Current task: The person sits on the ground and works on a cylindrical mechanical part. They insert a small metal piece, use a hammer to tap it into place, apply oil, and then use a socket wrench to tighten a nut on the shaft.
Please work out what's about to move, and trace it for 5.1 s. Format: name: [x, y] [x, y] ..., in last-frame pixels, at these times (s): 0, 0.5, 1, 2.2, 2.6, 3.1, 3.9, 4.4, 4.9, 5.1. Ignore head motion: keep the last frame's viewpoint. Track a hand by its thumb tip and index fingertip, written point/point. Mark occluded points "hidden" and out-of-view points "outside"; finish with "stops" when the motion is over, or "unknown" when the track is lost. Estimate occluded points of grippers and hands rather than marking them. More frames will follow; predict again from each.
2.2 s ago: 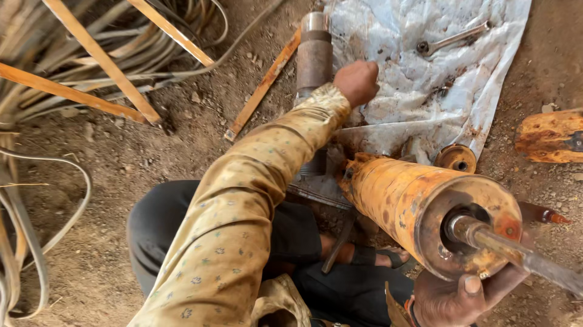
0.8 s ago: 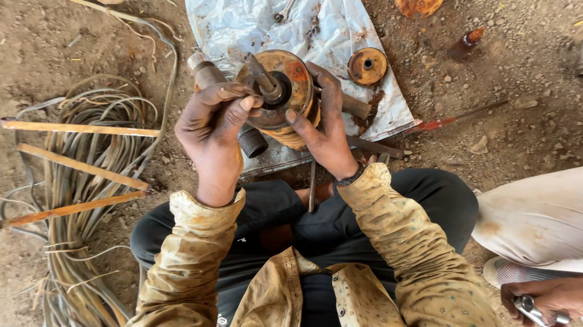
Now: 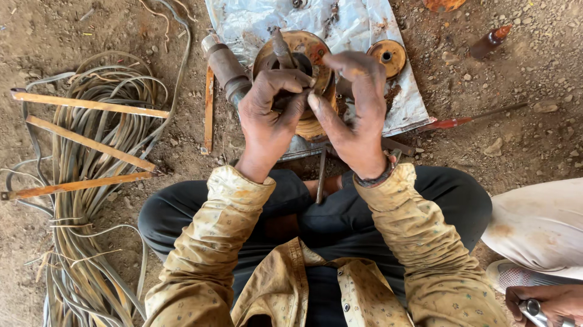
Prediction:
rusty orange cylindrical pump body with shaft: [297, 82] [289, 80] [294, 85] [240, 95] [253, 95] [248, 104] [280, 81] [294, 75] stops
small thin metal key: [309, 89] [307, 78] [307, 73] [304, 75] [313, 56] [263, 16] [310, 64] [313, 60] [300, 55] [297, 51]
left hand: [306, 89]/[295, 87] [304, 92]/[289, 87] [295, 81]/[263, 43] [272, 81]/[234, 40] [282, 80]/[253, 40] [273, 78]/[250, 53] [288, 94]/[264, 60] [296, 84]/[266, 50] [297, 83]/[281, 58] [296, 84]/[284, 63]
right hand: [316, 97]/[337, 67] [313, 78]/[319, 71] [318, 65]/[321, 60] [295, 81]/[315, 77] [306, 64]/[323, 57] [257, 23]/outside [317, 67]/[324, 58] [319, 60]/[327, 52] [306, 57]/[312, 45] [299, 59]/[309, 44]

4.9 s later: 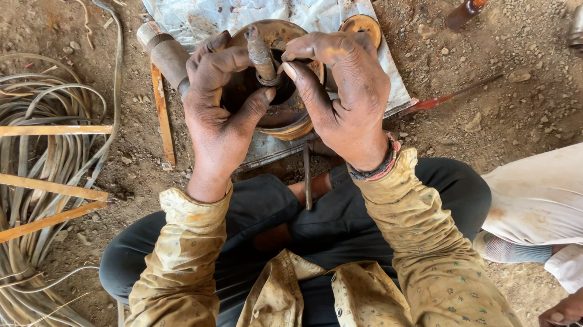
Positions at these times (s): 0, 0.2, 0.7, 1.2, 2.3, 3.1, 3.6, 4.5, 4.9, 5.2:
rusty orange cylindrical pump body with shaft: [275, 86] [272, 84] [273, 84] [271, 86] [271, 92] [272, 96] stops
small thin metal key: [283, 64] [278, 59] [274, 57] hidden [286, 65] [279, 71] [273, 73] hidden hidden [272, 68]
left hand: [277, 94]/[253, 66] [276, 95]/[258, 72] [276, 95]/[258, 67] [275, 96]/[257, 67] [283, 98]/[249, 77] [286, 99]/[247, 79] stops
right hand: [290, 65]/[299, 51] [280, 68]/[295, 50] [280, 68]/[290, 55] [280, 67]/[281, 45] [293, 67]/[305, 46] [287, 74]/[298, 59] [278, 76]/[286, 72] [277, 72]/[284, 69] [272, 74]/[282, 73] [278, 72]/[289, 61]

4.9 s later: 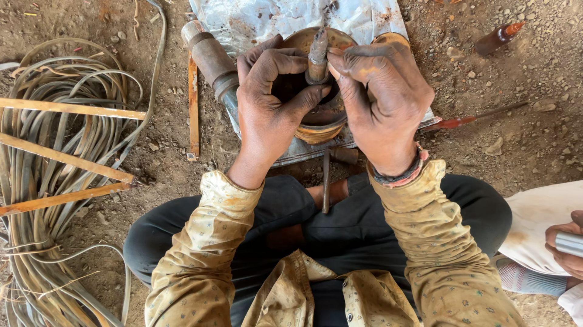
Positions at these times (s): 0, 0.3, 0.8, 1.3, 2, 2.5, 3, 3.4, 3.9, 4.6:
rusty orange cylindrical pump body with shaft: [316, 90] [319, 90] [317, 90] [318, 102] [304, 110] [297, 114] [306, 108] [303, 105] stops
flat dark metal bar: [396, 144] [396, 144] [396, 144] [396, 144] [396, 151] [436, 75] [384, 20] [364, 18] [353, 19] [369, 16]
left hand: [327, 92]/[303, 72] [328, 94]/[302, 74] [328, 93]/[303, 74] [327, 92]/[300, 76] [323, 77]/[290, 74] [314, 80]/[284, 80] [318, 81]/[290, 80] [317, 82]/[292, 77] stops
right hand: [331, 64]/[342, 63] [336, 63]/[349, 53] [334, 64]/[346, 58] [416, 74]/[417, 79] [361, 138]/[364, 128] [440, 50]/[453, 38] outside outside [374, 3]/outside [423, 29]/outside

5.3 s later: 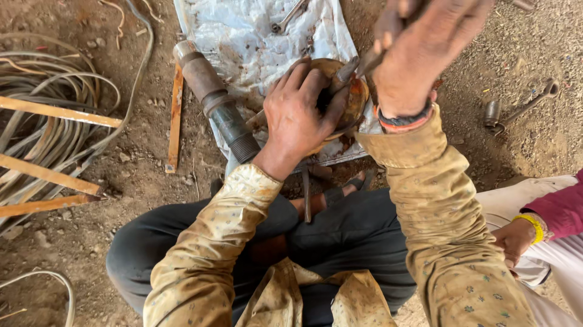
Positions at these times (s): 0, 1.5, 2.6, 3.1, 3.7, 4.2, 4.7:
rusty orange cylindrical pump body with shaft: [330, 104] [332, 113] [327, 108] [327, 107] [337, 105] [334, 70] [343, 77]
flat dark metal bar: [381, 47] [390, 121] [358, 116] [350, 124] [377, 110] [374, 145] [374, 145]
left hand: [342, 93]/[323, 85] [320, 84]/[319, 88] [319, 81]/[320, 87] [320, 80]/[323, 86] [324, 78]/[322, 68] [339, 79]/[345, 53] [340, 90]/[338, 66]
right hand: outside [392, 110]/[386, 75] [363, 103]/[352, 76] [355, 110]/[343, 96] [377, 124]/[386, 110] [390, 111]/[398, 125] [414, 74]/[449, 68]

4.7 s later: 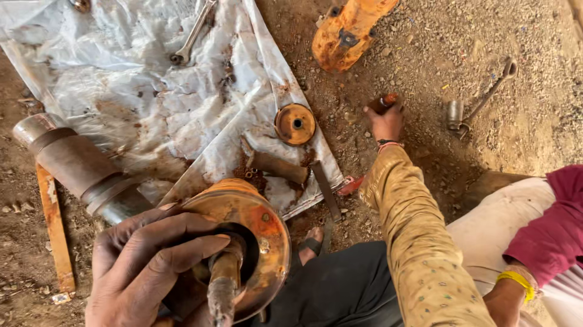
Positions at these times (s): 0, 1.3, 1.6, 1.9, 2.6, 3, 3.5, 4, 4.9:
rusty orange cylindrical pump body with shaft: [232, 245] outside [191, 324] [194, 319] [197, 315] [197, 311] [194, 315] [195, 319] outside
brown oil bottle with orange nozzle: [383, 104] [362, 288] [379, 318] outside outside outside [366, 254] [324, 221] [371, 318]
left hand: [232, 271]/[220, 232] outside/[184, 278] [205, 326]/[188, 273] [210, 321]/[190, 267] [213, 314]/[194, 267] [215, 311]/[195, 266] [216, 313]/[191, 266] [222, 309]/[151, 243] [218, 315]/[144, 255]

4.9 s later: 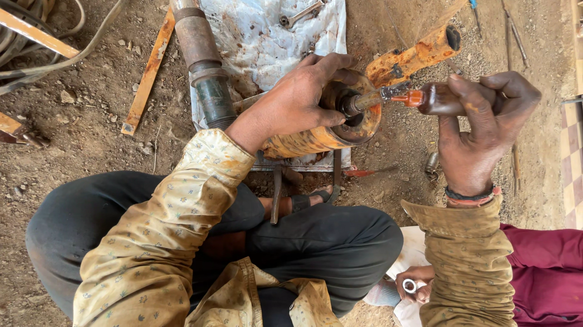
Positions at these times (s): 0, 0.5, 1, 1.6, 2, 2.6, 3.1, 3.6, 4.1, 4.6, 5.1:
rusty orange cylindrical pump body with shaft: [323, 123] [323, 123] [324, 122] [345, 115] [355, 112] [352, 117] [333, 124] [339, 126] [337, 123] [340, 122] [332, 123]
brown oil bottle with orange nozzle: [451, 98] [449, 103] [451, 106] [410, 127] [382, 143] [369, 144] stops
shiny steel sleeve socket: [411, 286] [411, 286] [411, 286] [411, 286] [411, 286] [411, 286] [425, 271] [443, 274] [447, 204] [484, 129] [430, 80]
left hand: [338, 122]/[353, 57] [339, 122]/[353, 60] [337, 122]/[353, 57] [335, 146]/[361, 59] [333, 153]/[361, 66] [319, 150]/[361, 65] [310, 140]/[330, 97] [319, 145]/[337, 65] [329, 144]/[339, 56] [335, 145]/[344, 58] [335, 149]/[343, 55]
right hand: [444, 104]/[452, 85] [446, 110]/[451, 93] [438, 109]/[451, 92] [396, 121]/[404, 115] [365, 139]/[376, 132] [392, 132]/[425, 139] [446, 280]/[459, 282] [449, 282]/[472, 280] [477, 227]/[470, 194] [510, 152]/[518, 121] [436, 97]/[458, 56]

